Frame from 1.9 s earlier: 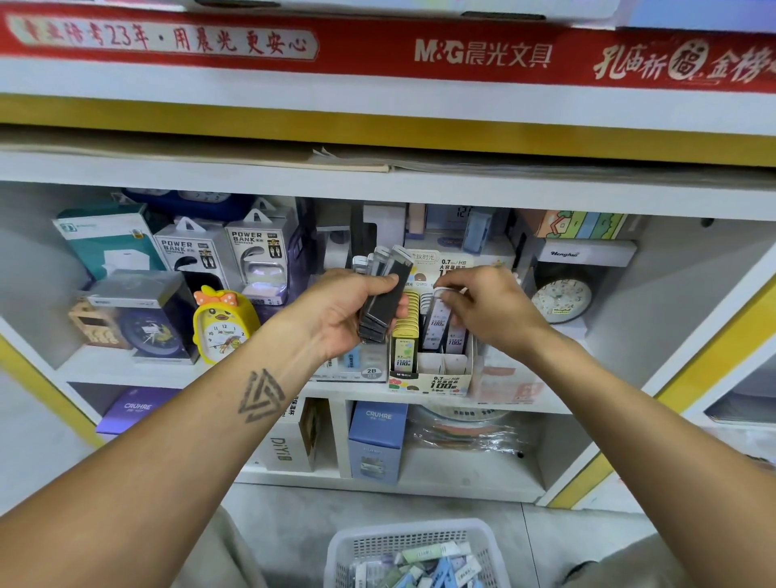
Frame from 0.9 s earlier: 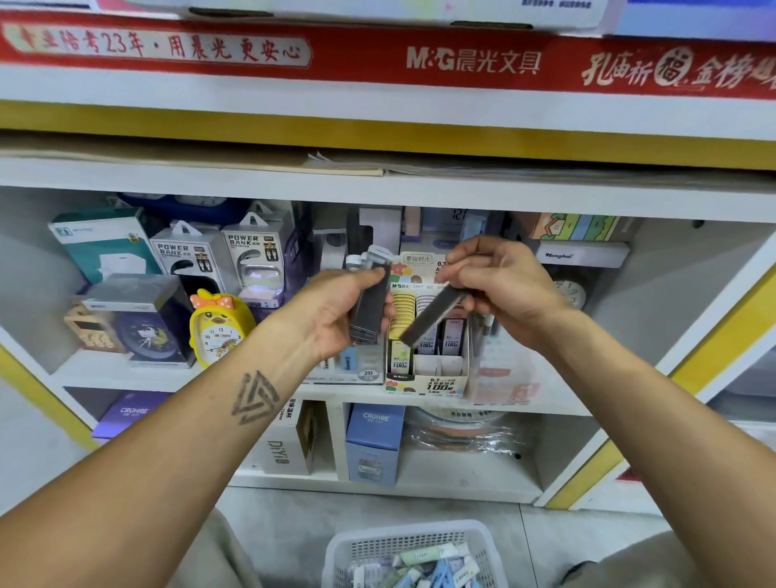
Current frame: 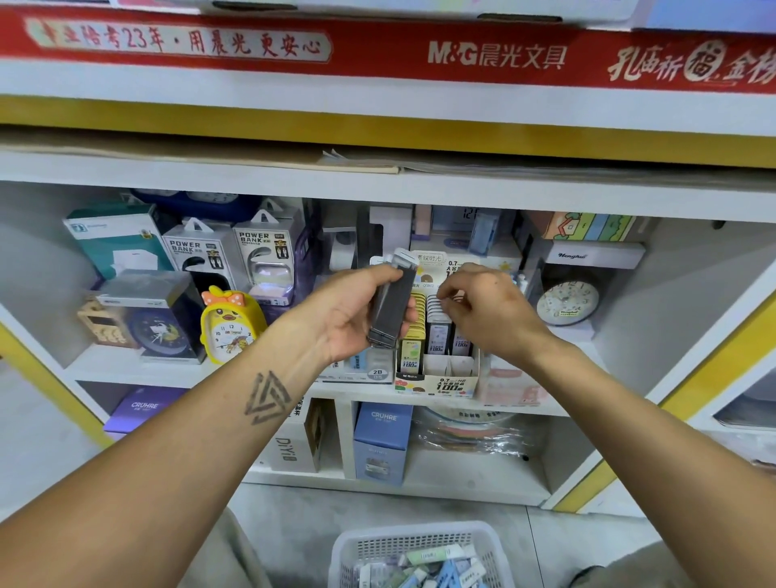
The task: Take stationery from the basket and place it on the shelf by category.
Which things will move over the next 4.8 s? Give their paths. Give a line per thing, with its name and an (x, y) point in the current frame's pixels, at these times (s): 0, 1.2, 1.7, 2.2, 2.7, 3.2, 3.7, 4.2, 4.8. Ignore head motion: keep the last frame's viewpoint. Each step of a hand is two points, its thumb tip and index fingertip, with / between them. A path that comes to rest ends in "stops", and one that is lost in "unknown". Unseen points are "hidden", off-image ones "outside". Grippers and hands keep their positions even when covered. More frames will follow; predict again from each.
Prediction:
white-capped lead refill case: hidden hidden (406, 307) (443, 318) (443, 337) (439, 354) (439, 354) hidden hidden
white-capped lead refill case: hidden hidden hidden (385, 301) (390, 303) (416, 317) (430, 310) (444, 345) (439, 349)
left hand: (401, 274)/(413, 286) (399, 279)/(401, 281) (413, 288)/(421, 292) (398, 275)/(409, 286) (397, 289)/(409, 287) (431, 309)/(439, 306) (435, 291)/(449, 293) (399, 333)/(421, 326) (395, 398)/(402, 400)
right hand: (448, 298)/(440, 300) (445, 313)/(442, 314) (444, 288)/(441, 296) (458, 282)/(455, 269) (454, 308)/(444, 305) (447, 273)/(437, 267) (457, 270)/(448, 265) (441, 322)/(438, 310) (432, 406)/(421, 409)

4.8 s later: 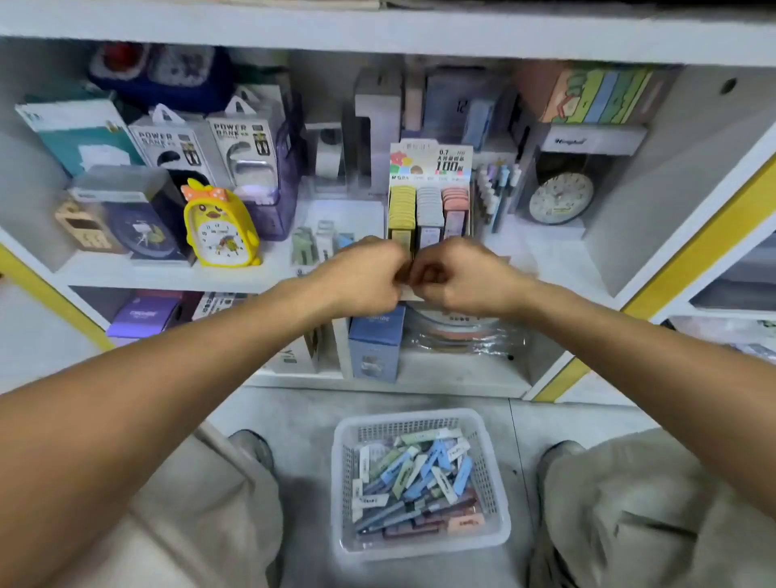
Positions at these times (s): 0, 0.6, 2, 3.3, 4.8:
bunch of pens and pink refill cases: hidden hidden hidden (415, 495) (415, 238)
left hand: (386, 280)/(393, 283) (387, 508)/(385, 472) (402, 529)/(403, 476) (399, 510)/(409, 464) (445, 249)/(456, 226)
right hand: (422, 286)/(411, 289) (461, 500)/(458, 484) (424, 509)/(414, 495) (438, 494)/(424, 473) (475, 207)/(476, 194)

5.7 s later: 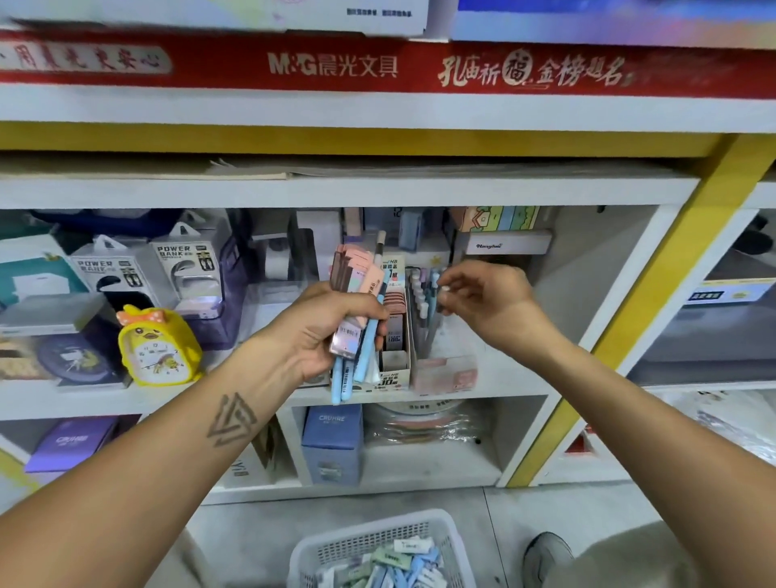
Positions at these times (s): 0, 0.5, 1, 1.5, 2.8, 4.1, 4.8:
bunch of pens and pink refill cases: (355, 320) (346, 328) (363, 344) (370, 346) (354, 326) (363, 327) (366, 331)
gray mechanical pencil: hidden hidden hidden (419, 289) (462, 288) hidden hidden
blue mechanical pencil: (370, 333) (361, 346) (375, 367) (382, 369) (367, 338) (389, 324) (443, 303)
pink eraser: (370, 282) (364, 292) (382, 308) (395, 314) (374, 290) (383, 287) (385, 290)
pink-capped lead refill case: (350, 315) (342, 327) (361, 342) (366, 344) (354, 320) (363, 320) (368, 323)
left hand: (386, 324)/(384, 306) (379, 335)/(377, 317) (399, 352)/(397, 334) (407, 360)/(412, 342) (389, 331)/(389, 315) (403, 319)/(406, 308) (394, 330)/(399, 321)
right hand: (441, 299)/(439, 287) (475, 295)/(469, 284) (463, 299)/(466, 288) (428, 264)/(425, 261) (475, 265)/(474, 266) (421, 274)/(414, 276) (450, 270)/(449, 273)

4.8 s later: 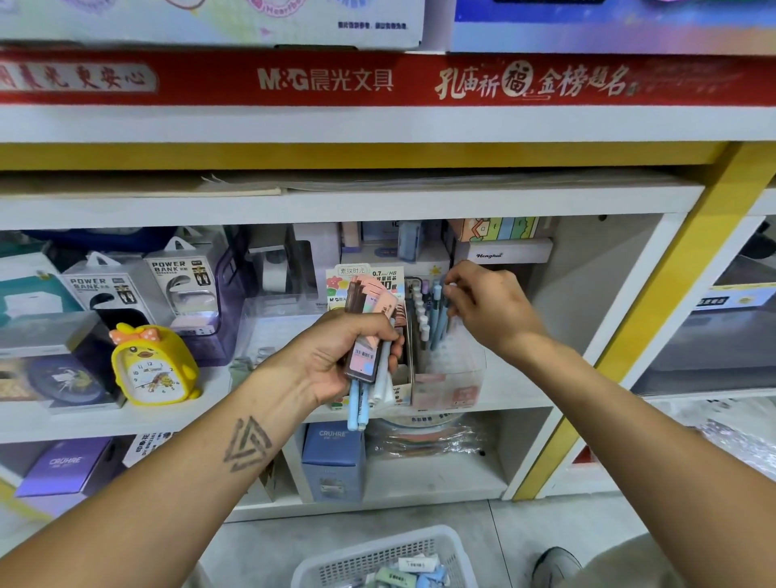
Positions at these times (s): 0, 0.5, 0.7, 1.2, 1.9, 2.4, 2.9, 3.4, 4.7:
bunch of pens and pink refill cases: (366, 347) (370, 351) (370, 349) (372, 349) (370, 343) (365, 340) (360, 342) (357, 343) (261, 333)
gray mechanical pencil: hidden hidden hidden hidden (457, 315) (433, 340) (417, 347) (416, 347) hidden
pink-capped lead refill case: (367, 338) (371, 343) (370, 341) (372, 342) (371, 334) (366, 330) (362, 332) (358, 333) (262, 322)
left hand: (395, 345)/(400, 336) (399, 350)/(402, 337) (397, 348)/(402, 336) (402, 345)/(410, 330) (399, 339)/(401, 331) (394, 335)/(398, 326) (392, 336)/(397, 329) (389, 335)/(394, 326) (287, 321)/(274, 309)
right hand: (451, 282)/(450, 284) (456, 280)/(454, 285) (454, 286)/(451, 283) (417, 289)/(407, 285) (478, 267)/(473, 264) (440, 312)/(438, 308) (426, 343)/(421, 334) (426, 340)/(418, 332) (354, 302)/(352, 296)

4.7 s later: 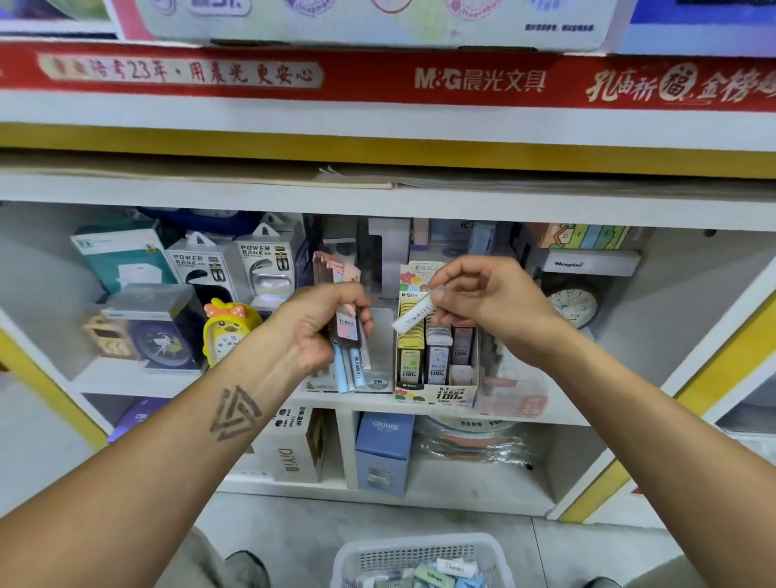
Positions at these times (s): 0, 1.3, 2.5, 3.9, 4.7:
bunch of pens and pink refill cases: (346, 320) (263, 339) (263, 341) (346, 338) (328, 329)
white eraser: (413, 314) (350, 326) (357, 328) hidden hidden
green eraser: hidden hidden hidden (388, 302) (388, 282)
pink eraser: hidden hidden hidden (373, 293) (344, 280)
pink-capped lead refill case: (347, 309) (265, 330) (267, 333) (349, 331) (333, 318)
left hand: (369, 311)/(360, 299) (289, 333)/(283, 319) (292, 334)/(283, 322) (382, 332)/(393, 317) (354, 319)/(354, 305)
right hand: (437, 299)/(435, 293) (361, 313)/(360, 309) (364, 311)/(353, 309) (398, 291)/(394, 282) (385, 274)/(374, 279)

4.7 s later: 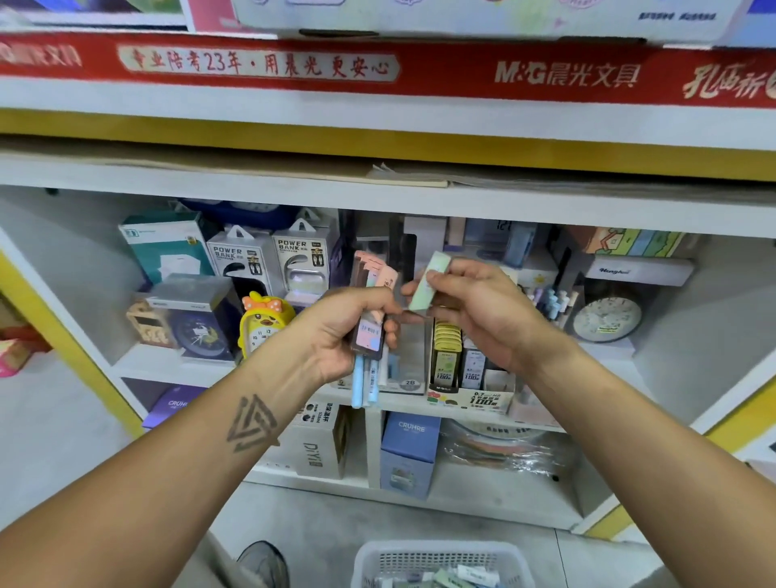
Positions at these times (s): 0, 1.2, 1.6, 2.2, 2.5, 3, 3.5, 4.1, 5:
bunch of pens and pink refill cases: (369, 327) (278, 328) (280, 327) (344, 338) (400, 330) (404, 323) (338, 309) (328, 326) (345, 329)
green eraser: (429, 282) (346, 334) (347, 348) hidden hidden hidden hidden hidden hidden
pink eraser: (386, 279) hidden hidden (374, 299) (438, 306) (466, 314) (414, 319) (409, 359) hidden
pink-capped lead refill case: (373, 316) (281, 318) (283, 318) (351, 333) (406, 325) (411, 314) (341, 297) (332, 318) (350, 319)
left hand: (395, 319)/(395, 305) (306, 315)/(313, 303) (310, 315)/(310, 305) (398, 329)/(395, 320) (448, 290)/(443, 302) (445, 315)/(435, 304) (370, 275)/(365, 280) (360, 296)/(354, 299) (373, 290)/(375, 303)
right hand: (427, 275)/(414, 279) (350, 326)/(348, 320) (361, 331)/(342, 330) (375, 281)/(373, 289) (445, 292)/(441, 285) (454, 328)/(449, 311) (424, 307)/(418, 296) (404, 340)/(412, 341) (408, 342)/(405, 350)

